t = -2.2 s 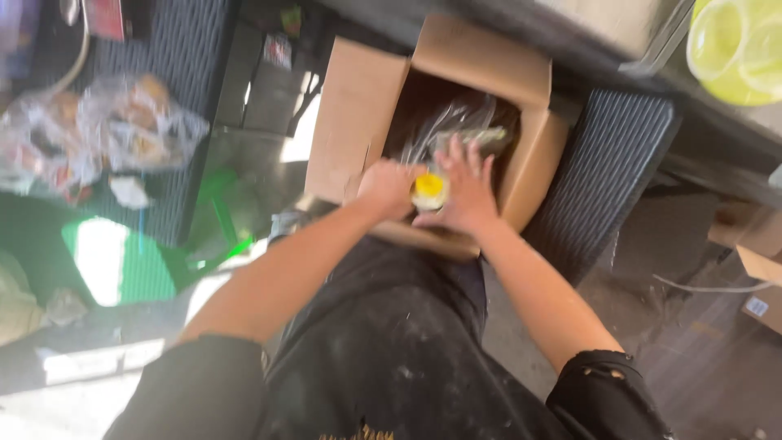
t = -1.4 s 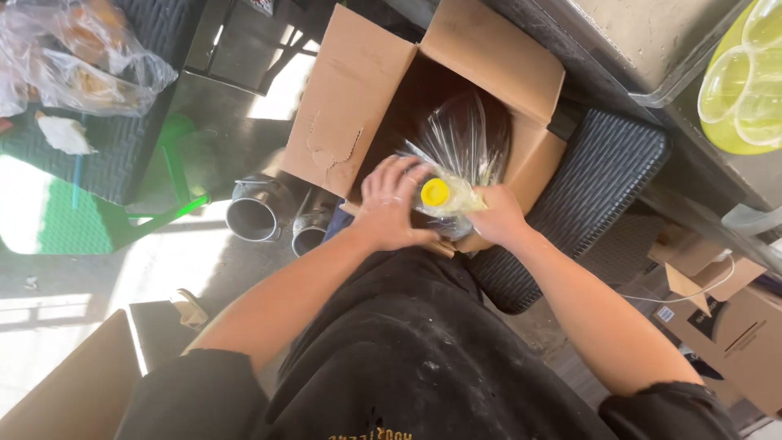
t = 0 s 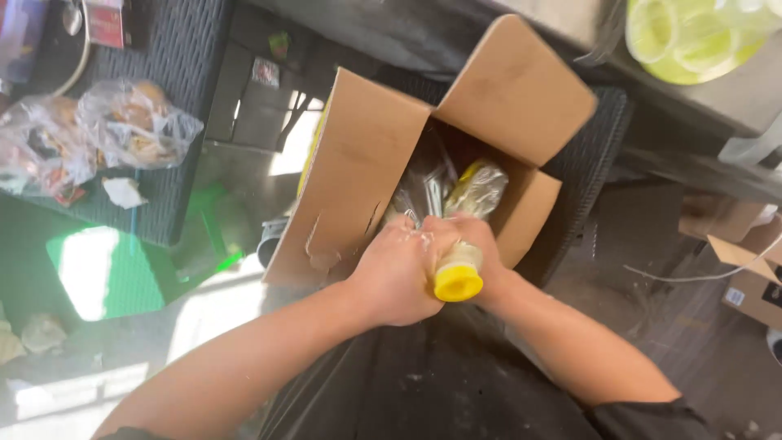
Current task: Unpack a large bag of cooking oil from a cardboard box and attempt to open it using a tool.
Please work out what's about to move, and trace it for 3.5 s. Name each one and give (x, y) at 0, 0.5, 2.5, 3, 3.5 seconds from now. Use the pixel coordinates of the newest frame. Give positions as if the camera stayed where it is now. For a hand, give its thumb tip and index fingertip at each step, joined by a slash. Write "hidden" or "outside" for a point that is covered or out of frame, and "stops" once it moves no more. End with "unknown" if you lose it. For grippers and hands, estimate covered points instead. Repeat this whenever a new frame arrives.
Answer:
brown cardboard box with red and yellow print: (434, 171) (434, 171) (335, 183) (312, 191) (262, 254)
large clear bag of cooking oil: (450, 202) (388, 223) (413, 265) hidden hidden
yellow plastic cap: (457, 284) (370, 293) hidden hidden hidden
left hand: (438, 282)/(447, 254) (323, 302)/(321, 244) (246, 218)/(234, 199) (237, 208)/(224, 167) (202, 298)/(170, 269)
right hand: (428, 249)/(436, 250) (397, 319)/(409, 312) (698, 410)/(675, 401) unknown

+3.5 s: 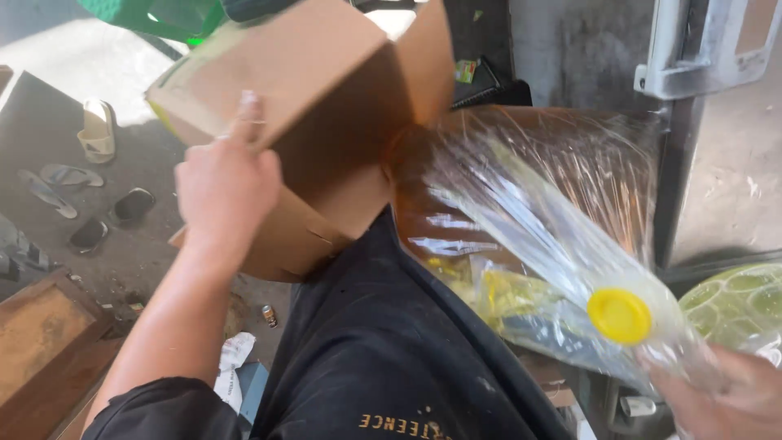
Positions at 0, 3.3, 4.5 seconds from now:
left hand: (263, 156)/(256, 96) (281, 368)/(275, 359) (480, 270)/(510, 227)

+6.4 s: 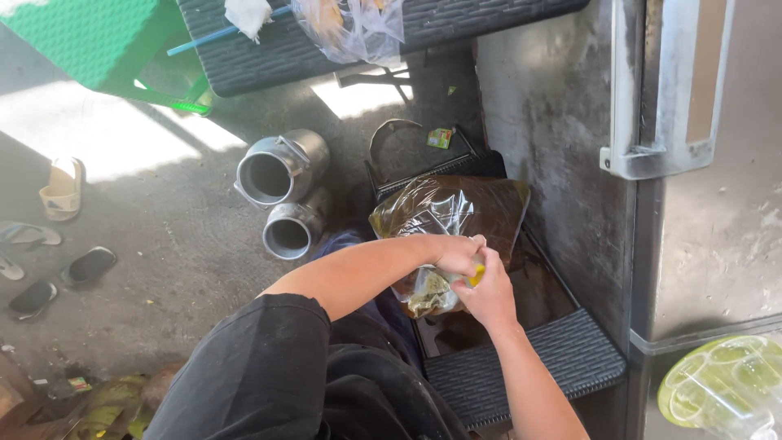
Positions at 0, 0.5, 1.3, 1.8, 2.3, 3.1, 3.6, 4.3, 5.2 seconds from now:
large clear bag of cooking oil: (450, 226) (437, 216) (436, 218) (437, 222) (455, 226) (474, 238) (474, 242) (476, 243) (489, 240)
yellow plastic cap: (477, 275) (477, 275) (477, 246) (477, 253) (481, 249) (492, 242) (501, 256) stops
long metal spoon: hidden hidden hidden hidden hidden (508, 278) (512, 276) (512, 279) (559, 309)
left hand: (469, 276)/(479, 253) (446, 303)/(476, 251) (475, 257)/(477, 248) (476, 262)/(478, 255) (485, 260)/(483, 254) (488, 255)/(486, 246) (490, 267)/(488, 248) (489, 269)/(487, 246) (500, 262)/(499, 248)
right hand: (456, 280)/(481, 245) (462, 281)/(476, 261) unknown

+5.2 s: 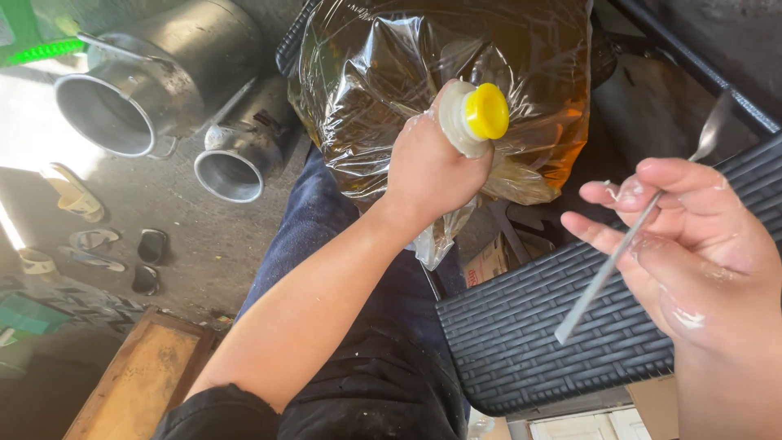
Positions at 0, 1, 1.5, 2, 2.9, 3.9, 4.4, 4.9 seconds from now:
large clear bag of cooking oil: (446, 92) (432, 67) (432, 65) (431, 66) (437, 68) (442, 65) stops
yellow plastic cap: (486, 111) (438, 65) (448, 66) (449, 68) (452, 74) (457, 98) (457, 93) (458, 99)
long metal spoon: (645, 218) (493, 126) (473, 120) (463, 122) (469, 122) (507, 192) (508, 192) (504, 198)
left hand: (485, 132)/(477, 99) (448, 106)/(451, 84) (452, 103)/(453, 78) (451, 107)/(453, 74) (450, 106)/(448, 73) (455, 125)/(463, 95) (455, 122)/(460, 88) (452, 125)/(461, 96)
right hand: (641, 235)/(640, 196) (500, 140)/(496, 148) (477, 133)/(492, 150) (465, 136)/(487, 163) (466, 132)/(492, 168) (483, 137)/(500, 179) (476, 143)/(493, 182) (478, 141)/(493, 180)

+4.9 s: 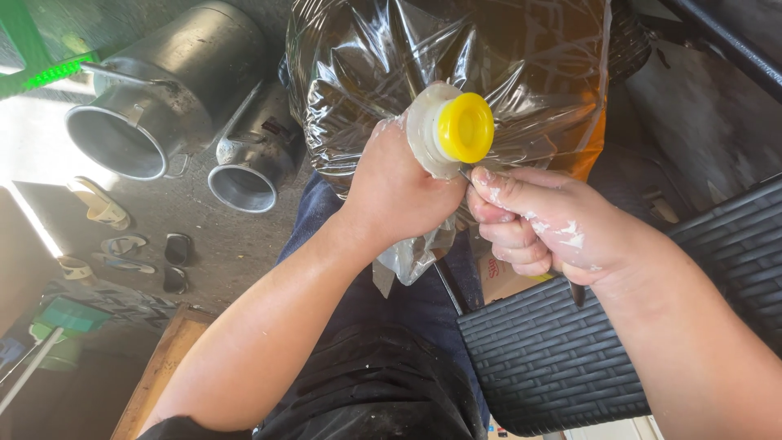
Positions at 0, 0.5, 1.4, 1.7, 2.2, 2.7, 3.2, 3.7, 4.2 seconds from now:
large clear bag of cooking oil: (450, 88) (448, 88) (461, 96) (455, 77) (445, 80) (475, 77) (493, 81) (479, 87) (461, 96)
yellow plastic cap: (466, 127) (461, 135) (461, 145) (443, 106) (444, 108) (428, 119) (398, 120) (366, 115) (415, 111)
long metal spoon: (519, 235) (524, 239) (561, 193) (506, 175) (472, 165) (670, 182) (552, 257) (529, 255) (575, 206)
left hand: (460, 154)/(469, 123) (457, 159)/(457, 145) (466, 171)/(473, 161) (449, 145)/(451, 134) (450, 148)/(447, 145) (440, 157)/(444, 141) (417, 162)/(414, 153) (399, 163)/(397, 134) (425, 151)/(430, 128)
right hand: (489, 173)/(507, 214) (488, 172)/(506, 215) (577, 124)/(551, 172) (508, 164)/(500, 202) (474, 171)/(489, 182) (751, 150)/(717, 100) (556, 271)/(552, 230) (515, 259)/(500, 259) (550, 242)/(534, 185)

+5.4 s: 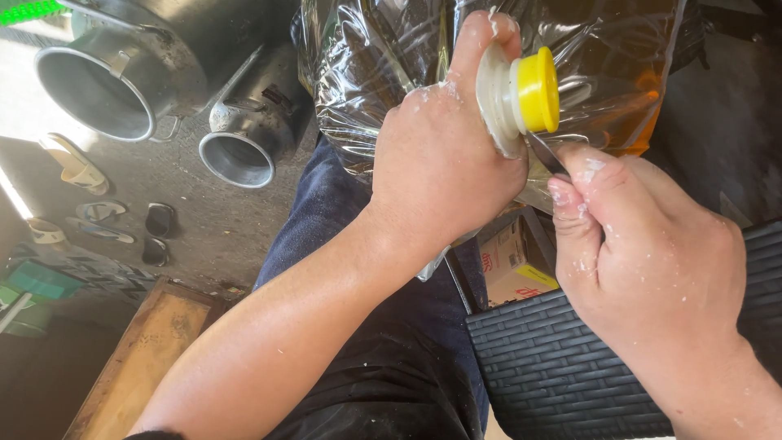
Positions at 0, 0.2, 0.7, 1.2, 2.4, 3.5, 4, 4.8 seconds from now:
large clear bag of cooking oil: (489, 79) (492, 81) (492, 76) (487, 85) (506, 70) (433, 31) (379, 37) (402, 47)
yellow plastic cap: (538, 90) (544, 87) (548, 86) (540, 83) (563, 28) outside hidden hidden
long metal spoon: (556, 167) (554, 168) (558, 163) (556, 145) (605, 151) (558, 37) hidden hidden
left hand: (516, 124)/(507, 33) (521, 125)/(506, 31) (503, 127)/(493, 23) (496, 119)/(488, 29) (501, 89)/(467, 16) (461, 167)/(484, 103) (447, 178)/(475, 117) (497, 200)/(513, 140)
right hand: (556, 184)/(568, 160) (553, 184)/(562, 156) (563, 187)/(592, 191) (559, 173)/(591, 180) (569, 96)/(591, 99) (586, 13)/(538, 72) unknown

